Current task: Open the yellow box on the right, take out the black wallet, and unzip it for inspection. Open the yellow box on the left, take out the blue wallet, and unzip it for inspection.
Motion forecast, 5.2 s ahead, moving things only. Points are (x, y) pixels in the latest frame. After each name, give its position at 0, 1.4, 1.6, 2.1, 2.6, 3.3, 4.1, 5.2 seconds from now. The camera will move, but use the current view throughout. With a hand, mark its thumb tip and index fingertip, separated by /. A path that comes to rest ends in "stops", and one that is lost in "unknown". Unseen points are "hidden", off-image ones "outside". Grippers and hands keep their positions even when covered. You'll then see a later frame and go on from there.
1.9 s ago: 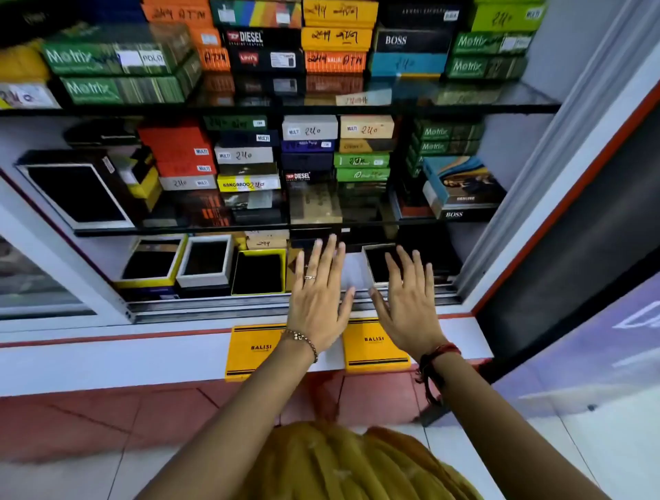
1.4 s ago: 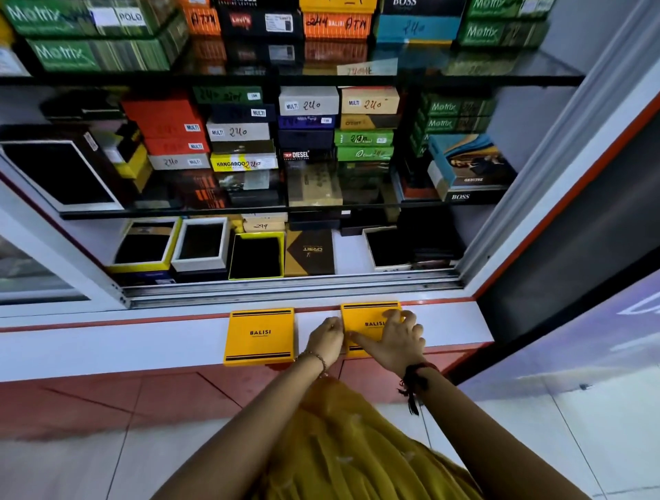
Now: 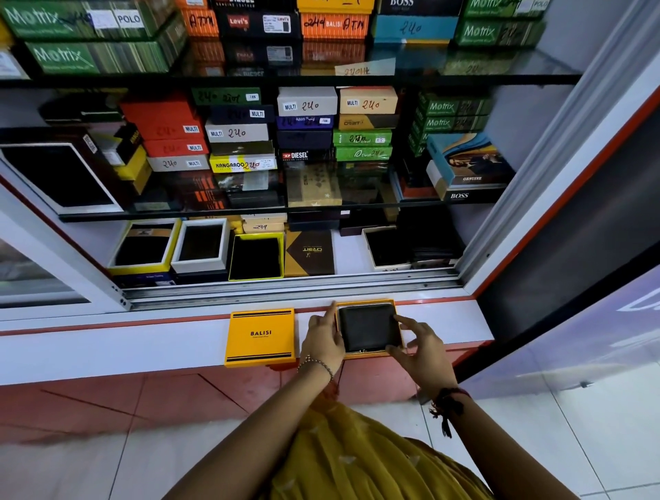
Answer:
black zip wallet: (368, 328) (363, 283) (363, 278) (354, 293) (345, 297) (365, 318) (353, 334) (353, 334)
left hand: (337, 332)/(331, 298) (342, 293)/(339, 284) (343, 290)/(332, 272) (319, 293)/(344, 300) (313, 288)/(349, 293) (362, 329)/(343, 302) (267, 316)/(252, 291) (229, 323)/(261, 326)
right hand: (389, 348)/(396, 319) (384, 283)/(396, 282) (361, 296)/(356, 301) (390, 297)/(383, 299) (379, 296)/(377, 303) (372, 325)/(370, 324) (297, 318)/(306, 295) (228, 349)/(270, 320)

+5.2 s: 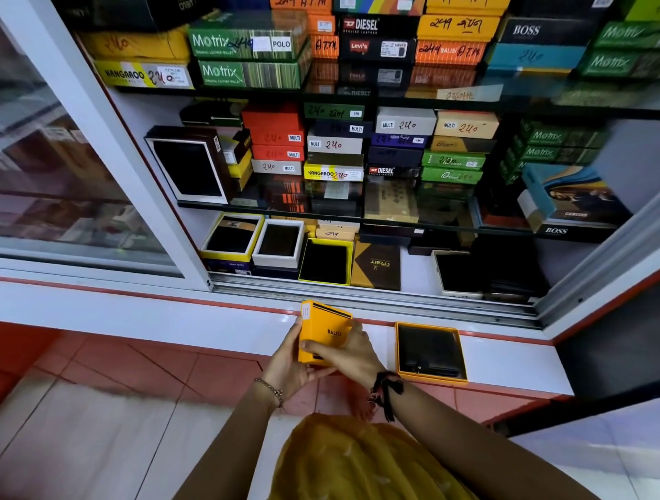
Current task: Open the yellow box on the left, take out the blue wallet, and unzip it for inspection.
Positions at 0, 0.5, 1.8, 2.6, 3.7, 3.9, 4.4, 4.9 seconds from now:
blue zip wallet: hidden (314, 335) (333, 319) (342, 283) (320, 303) (316, 301) (337, 311) (327, 337)
left hand: (300, 319)/(326, 328) (277, 325)/(283, 331) (305, 309)/(308, 311) (326, 292)/(321, 286) (283, 297)/(326, 310) (278, 306)/(297, 305) (321, 322)/(307, 298) (311, 349)/(303, 315)
right hand: (299, 343)/(335, 324) (376, 345)/(380, 340) (362, 314)/(354, 313) (326, 300)/(328, 308) (364, 308)/(356, 310) (376, 298)/(369, 301) (341, 323)/(339, 320) (331, 350)/(329, 347)

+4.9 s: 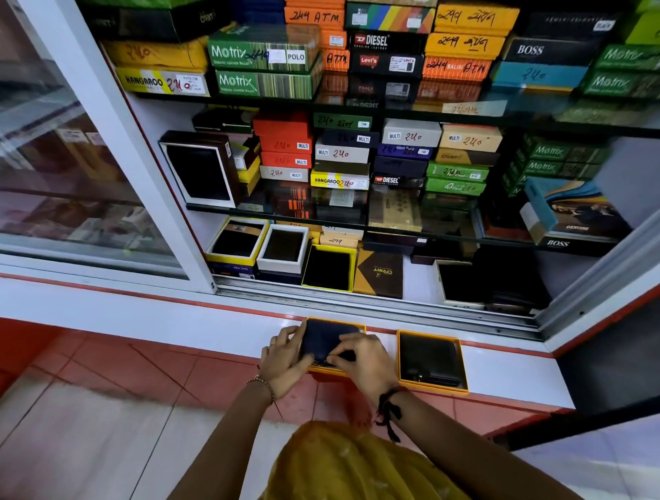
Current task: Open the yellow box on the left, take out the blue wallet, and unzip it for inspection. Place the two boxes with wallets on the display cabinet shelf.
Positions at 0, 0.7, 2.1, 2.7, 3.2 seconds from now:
yellow wallet box: (432, 362) (432, 362) (432, 362) (432, 362) (455, 290)
yellow wallet box: (332, 347) (335, 328) (343, 172) stops
black zip wallet: (431, 361) (431, 361) (431, 361) (433, 360) (457, 289)
blue zip wallet: (329, 342) (335, 325) (342, 172) stops
left hand: (312, 354)/(305, 320) (310, 325)/(304, 307) (354, 226)/(355, 207) (420, 379)/(401, 358) (424, 299)/(406, 277)
right hand: (332, 355)/(331, 352) (352, 332)/(369, 321) (413, 241)/(418, 226) (435, 379)/(459, 365) (479, 308)/(495, 295)

